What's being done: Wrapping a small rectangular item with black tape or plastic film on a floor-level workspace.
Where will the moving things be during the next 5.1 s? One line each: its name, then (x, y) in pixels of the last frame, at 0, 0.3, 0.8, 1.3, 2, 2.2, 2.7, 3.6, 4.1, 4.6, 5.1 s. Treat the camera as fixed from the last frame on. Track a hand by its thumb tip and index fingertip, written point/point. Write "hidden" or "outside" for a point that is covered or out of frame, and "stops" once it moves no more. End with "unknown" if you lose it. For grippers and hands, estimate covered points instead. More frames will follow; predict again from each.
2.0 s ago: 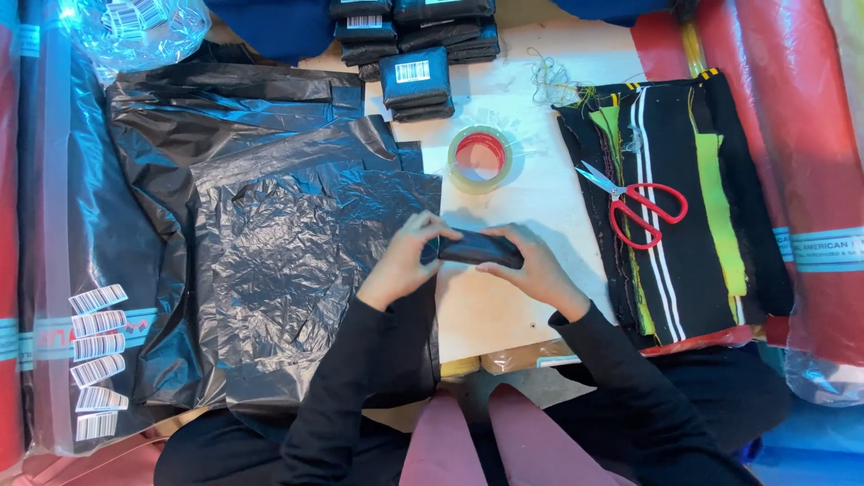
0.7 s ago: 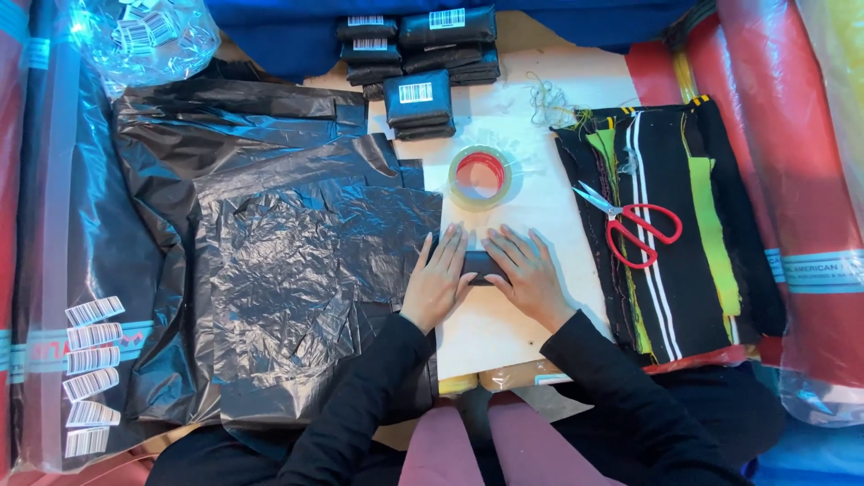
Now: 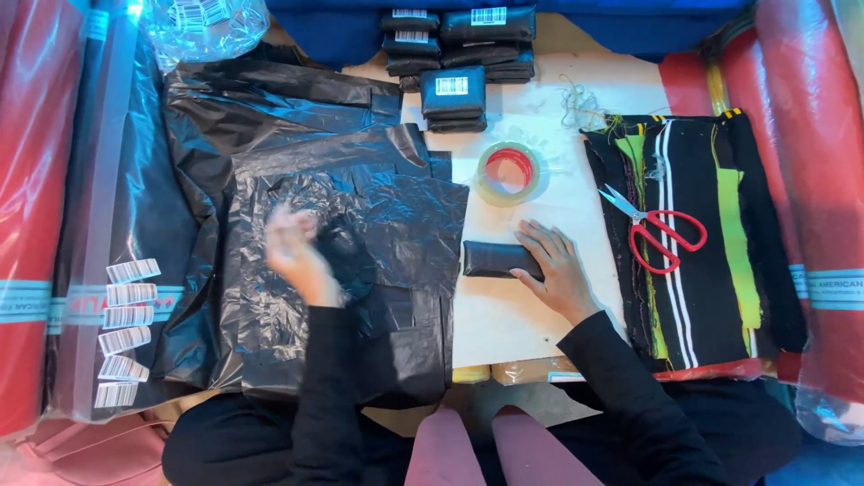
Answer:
white barcode label: (132, 270) (132, 268) (136, 262) (410, 198) (531, 239) (513, 247) (506, 249) (511, 281) (512, 242) (497, 250) (498, 249)
left hand: (281, 216)/(282, 203) (154, 256)/(160, 258) (144, 252)/(161, 255) (376, 202)/(405, 220) (480, 252)/(469, 218) (481, 259)/(472, 228) (483, 262)/(474, 235) (500, 280)/(488, 285) (476, 244)/(475, 233) (464, 254)/(469, 241) (466, 251)/(477, 241)
right hand: (509, 270)/(514, 233) (508, 267)/(514, 233) (510, 268)/(516, 236) (511, 252)/(526, 227) (540, 236)/(551, 219) (523, 244)/(533, 225) (511, 246)/(525, 236) (512, 277)/(510, 261) (527, 242)/(530, 224) (513, 248)/(513, 222) (513, 249)/(512, 226)

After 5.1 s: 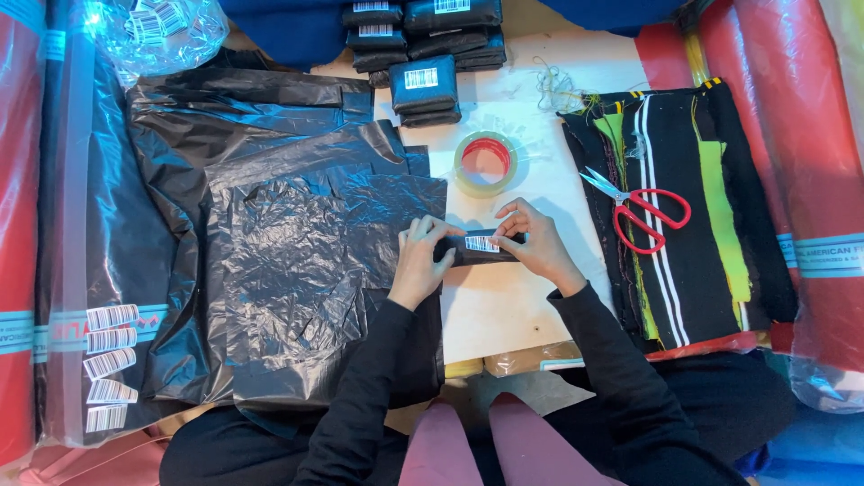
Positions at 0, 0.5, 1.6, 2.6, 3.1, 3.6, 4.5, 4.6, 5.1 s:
oblong black wrapped package: (482, 247) (483, 248) (484, 249) (478, 247) (480, 259) (409, 66) (420, 57) (420, 57) (428, 55)
white barcode label: (482, 244) (483, 244) (484, 247) (479, 246) (479, 264) (408, 63) (419, 50) stops
left hand: (451, 248)/(461, 237) (455, 246)/(466, 246) (468, 263)/(457, 233) (470, 264)/(458, 233) (462, 274)/(463, 244) (400, 84)/(372, 55) (421, 110)/(431, 47) (419, 108)/(432, 46) (435, 109)/(438, 43)
right hand: (500, 242)/(497, 219) (498, 244)/(496, 224) (458, 279)/(461, 243) (476, 270)/(480, 235) (529, 255)/(544, 225) (529, 254)/(535, 236) stops

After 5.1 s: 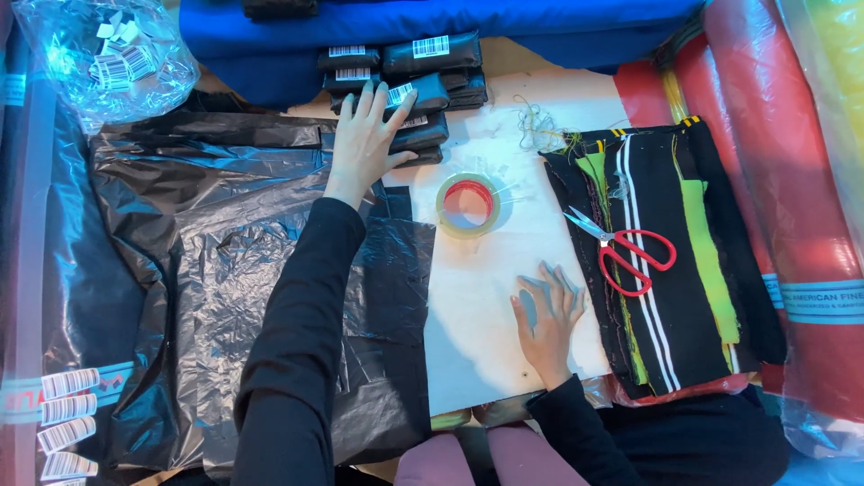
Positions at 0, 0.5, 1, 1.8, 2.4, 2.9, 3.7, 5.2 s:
small black plastic sheet: (378, 278) (378, 278) (389, 278) (415, 303) (435, 313) (450, 310) (453, 312) (456, 319)
left hand: (412, 150)/(412, 87) (382, 253)/(330, 218) (380, 298)/(364, 270) (390, 328)/(365, 317) (415, 350)/(385, 315) (399, 335)/(390, 313) (436, 345)/(413, 303) (433, 348)/(416, 308)
right hand: (511, 300)/(517, 280) (513, 299)/(524, 284) (513, 304)/(524, 287) (476, 354)/(471, 318) (480, 342)/(483, 331) (487, 333)/(486, 296) (485, 292)/(505, 288) (561, 276)/(596, 246)

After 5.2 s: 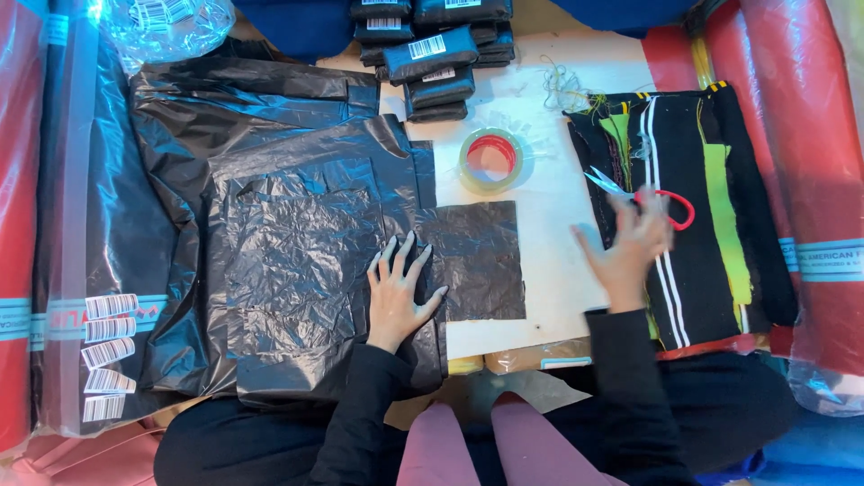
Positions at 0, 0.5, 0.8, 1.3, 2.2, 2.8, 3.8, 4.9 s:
red-handled scissors: (639, 205) (571, 229) stops
black fabric strip with white stripes: (678, 216) (678, 216) (678, 216) (704, 217) (617, 261) (530, 255) (528, 260) (484, 261)
left hand: (445, 288)/(431, 251) (444, 288)/(430, 248) (442, 288)/(428, 248) (442, 289)/(427, 248) (496, 304)/(497, 298) (453, 273)/(435, 264) (416, 295)/(404, 249) (481, 281)/(469, 248)
right hand: (572, 224)/(607, 196) (543, 253)/(592, 223) (609, 223)/(660, 198) (729, 206)/(718, 241) (645, 273)/(644, 282) (626, 267)/(612, 247) (653, 241)/(658, 234) (489, 289)/(491, 265)

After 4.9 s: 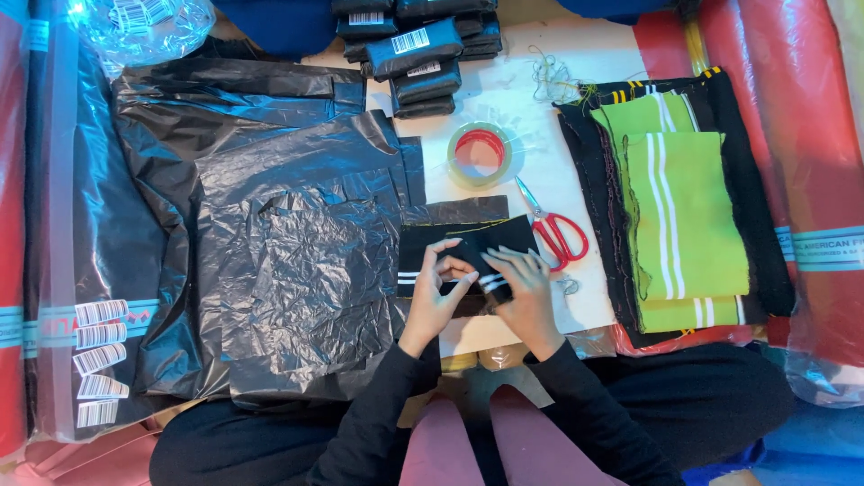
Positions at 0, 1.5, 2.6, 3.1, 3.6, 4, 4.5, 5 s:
left hand: (471, 275)/(459, 241) (424, 260)/(422, 248) (413, 253)/(419, 248) (467, 282)/(465, 234) (456, 262)/(455, 264) (433, 277)/(434, 274) (432, 284)/(433, 283) (479, 262)/(489, 235)
right hand: (480, 282)/(481, 257) (503, 291)/(501, 265) (540, 241)/(534, 239) (524, 253)/(509, 249) (514, 263)/(508, 266) (528, 266)/(524, 269) (532, 272)/(528, 283) (508, 270)/(516, 255)

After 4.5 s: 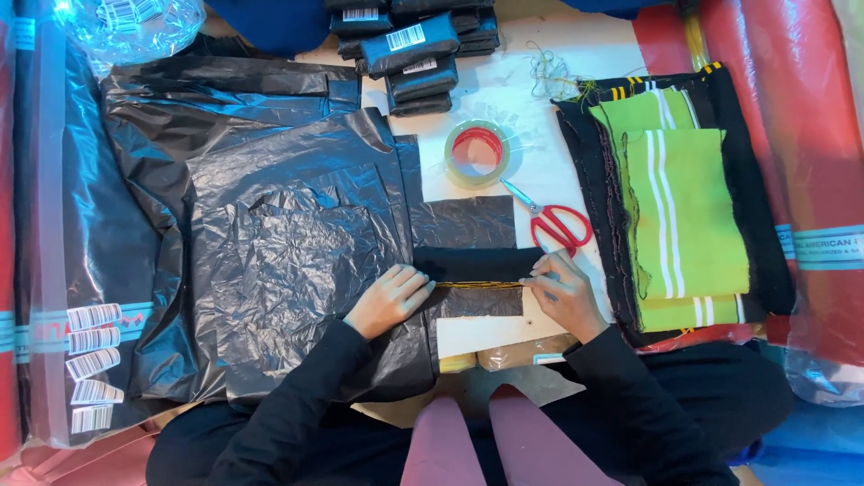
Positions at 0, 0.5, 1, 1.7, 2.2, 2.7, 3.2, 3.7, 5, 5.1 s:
left hand: (430, 285)/(431, 283) (478, 261)/(487, 235) (480, 288)/(475, 234) (477, 280)/(476, 232) (470, 280)/(481, 268) (473, 287)/(484, 280) (457, 283)/(466, 271) (484, 256)/(476, 257) (476, 254)/(468, 261) (480, 257)/(468, 264)
right hand: (532, 272)/(527, 282) (507, 270)/(515, 255) (478, 279)/(475, 242) (499, 270)/(497, 241) (509, 290)/(508, 262) (517, 299)/(505, 286) (496, 258)/(500, 246) (492, 245)/(494, 257) (492, 268)/(495, 270) (493, 265)/(497, 267)

